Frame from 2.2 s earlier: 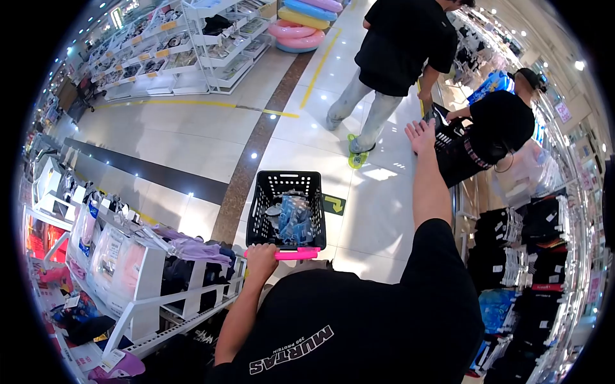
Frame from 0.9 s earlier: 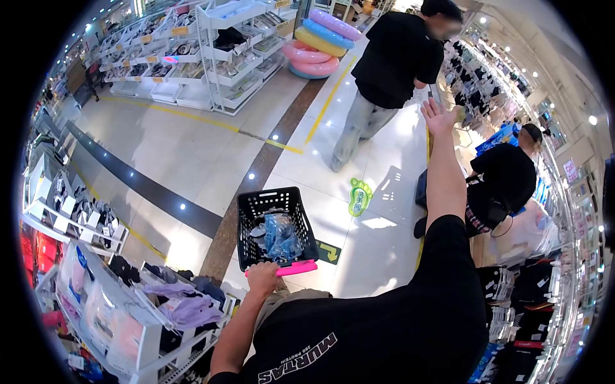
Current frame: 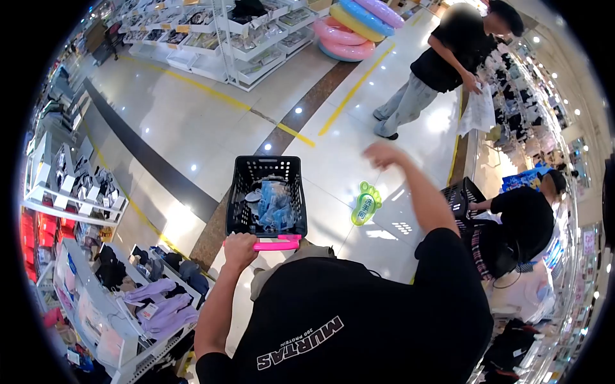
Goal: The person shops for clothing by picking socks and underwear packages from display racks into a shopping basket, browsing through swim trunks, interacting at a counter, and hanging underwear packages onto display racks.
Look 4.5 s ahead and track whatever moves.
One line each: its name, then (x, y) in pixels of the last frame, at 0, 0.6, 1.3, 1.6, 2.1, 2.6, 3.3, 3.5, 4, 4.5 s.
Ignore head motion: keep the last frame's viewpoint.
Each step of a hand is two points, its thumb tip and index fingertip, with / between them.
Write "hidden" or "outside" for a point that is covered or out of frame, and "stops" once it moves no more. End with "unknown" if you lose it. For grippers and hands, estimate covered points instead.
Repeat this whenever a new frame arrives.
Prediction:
black shopping basket with pink handle: (266, 200) (272, 194) (270, 193) (269, 191) (269, 191) (267, 192) (271, 192) (272, 192) (266, 194) (253, 197)
translucent white plastic bag: (478, 110) (478, 110) (478, 110) (478, 110) (478, 110) (478, 110) (478, 110) (478, 110) (361, 131) (283, 147)
right hand: (374, 157)/(365, 153) (406, 107)/(405, 112) (401, 89)/(421, 95) (396, 87)/(417, 92) (411, 83)/(428, 66) (406, 89)/(425, 70) (406, 94)/(416, 91) (391, 92)/(415, 82) (371, 107)/(374, 104) (296, 143)/(298, 137)

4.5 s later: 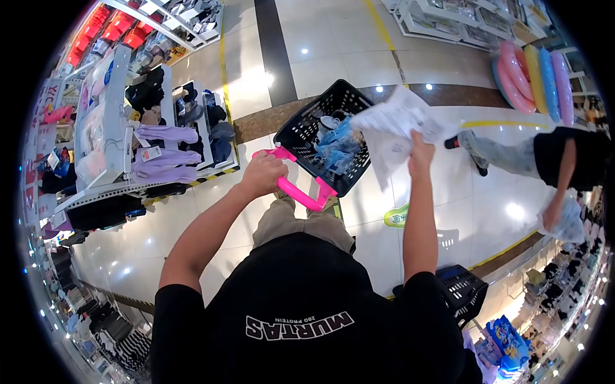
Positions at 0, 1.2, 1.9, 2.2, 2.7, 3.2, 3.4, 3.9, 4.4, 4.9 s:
black shopping basket with pink handle: (325, 141) (299, 115) (264, 79) (236, 59) (202, 21) (192, 2) (183, 4) (160, 17) (149, 23) (153, 36)
translucent white plastic bag: (399, 130) outside outside outside outside outside outside outside outside (173, 49)
left hand: (284, 177)/(279, 177) (314, 167)/(311, 161) (316, 102)/(312, 97) (281, 67)/(278, 61) (218, 31)/(216, 32) (207, 6)/(204, 9) (198, 5)/(195, 8) (175, 12)/(172, 15) (160, 22)/(157, 23) (159, 28)/(156, 28)
right hand: (412, 131)/(418, 126) (318, 169)/(308, 142) (323, 91)/(317, 87) (290, 60)/(284, 56) (220, 25)/(219, 25) outside/(207, 1) outside/(199, 1) (175, 8)/(176, 9) (160, 15)/(162, 21) (179, 42)/(182, 42)

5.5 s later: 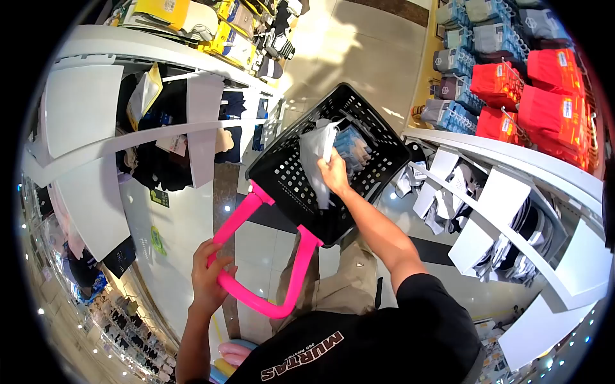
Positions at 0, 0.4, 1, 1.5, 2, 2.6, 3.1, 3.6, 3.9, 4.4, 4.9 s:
black shopping basket with pink handle: (327, 165) (326, 166) (322, 167) (327, 168) (339, 162) (348, 141) (361, 97) (346, 32) (348, 14) outside outside
translucent white plastic bag: (316, 158) (345, 2) stops
stack of blue-grey underwear packages: hidden hidden hidden (347, 153) (380, 148) (412, 155) (480, 107) (513, 53) (513, 35) hidden hidden
left hand: (232, 270)/(229, 263) (231, 266)/(226, 266) (229, 265)/(222, 268) (228, 254)/(223, 258) (227, 258)/(225, 251) (283, 246)/(270, 237) (342, 182)/(327, 174) (367, 36)/(353, 23) outside unknown
right hand: (322, 158)/(322, 151) (305, 157)/(314, 136) (345, 157)/(344, 133) (353, 163)/(359, 144) (386, 164)/(410, 141) (421, 187)/(457, 161) (499, 139)/(528, 121) (541, 80)/(557, 74) (537, 46)/(555, 53) unknown

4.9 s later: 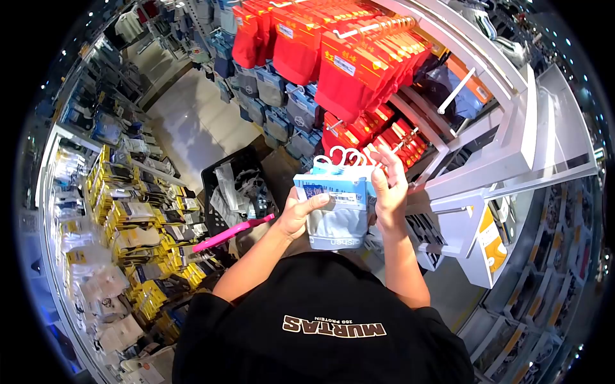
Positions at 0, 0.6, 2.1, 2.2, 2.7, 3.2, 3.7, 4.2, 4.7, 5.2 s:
stack of blue-grey underwear packages: (335, 204) (368, 175) (427, 124) (437, 119) (457, 94) (443, 104) stops
left hand: (328, 201)/(330, 177) (361, 188)/(372, 137) (427, 129)/(428, 75) (436, 124)/(432, 73) (455, 103)/(442, 64) (353, 159)/(353, 147) (213, 211)/(210, 211) (201, 221)/(198, 220) (198, 217)/(196, 223) (197, 214)/(194, 218)
right hand: (367, 172)/(376, 146) (392, 173)/(407, 137) (449, 112)/(476, 111) (447, 111)/(481, 114) (448, 99)/(483, 103) (352, 173)/(381, 156) (268, 200)/(272, 191) (242, 194)/(247, 187) (257, 195)/(266, 186) (258, 206)/(255, 202)

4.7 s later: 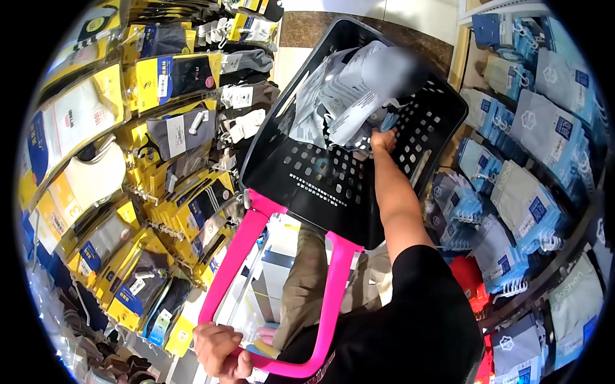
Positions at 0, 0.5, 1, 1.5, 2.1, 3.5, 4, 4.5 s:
black shopping basket with pink handle: (351, 134) (339, 157) (335, 153) (343, 161) (374, 132) stops
blue-grey underwear package: hidden hidden hidden (335, 206) outside outside outside outside
blue-grey underwear package: hidden hidden hidden (336, 204) outside outside outside outside
blue-grey underwear package: hidden hidden hidden (341, 193) outside outside outside outside
left hand: (248, 350)/(235, 340) (249, 352)/(235, 344) (249, 351)/(236, 343) (244, 369)/(233, 358) outside outside outside outside
right hand: (373, 129)/(394, 130) (360, 168)/(362, 152) (354, 155)/(356, 151) (352, 222)/(359, 191) outside outside outside outside

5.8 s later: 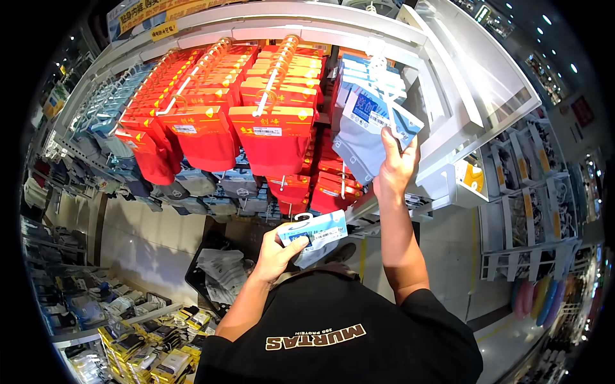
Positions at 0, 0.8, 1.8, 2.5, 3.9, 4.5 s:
black shopping basket with pink handle: (221, 269) (221, 269) (221, 269) (232, 285) (236, 294) (236, 294)
blue-grey underwear package: (373, 132) (365, 121) hidden hidden hidden hidden
blue-grey underwear package: (313, 237) (353, 198) (364, 124) (364, 124) hidden hidden
left hand: (306, 238)/(306, 226) (354, 183)/(349, 171) (278, 280)/(272, 271) (269, 311)/(266, 317) (258, 345)/(264, 348) (257, 344)/(262, 347)
right hand: (381, 129)/(393, 115) (392, 185)/(385, 166) (327, 213)/(340, 194) (251, 277)/(246, 269) (269, 287)/(253, 286) (266, 287)/(254, 285)

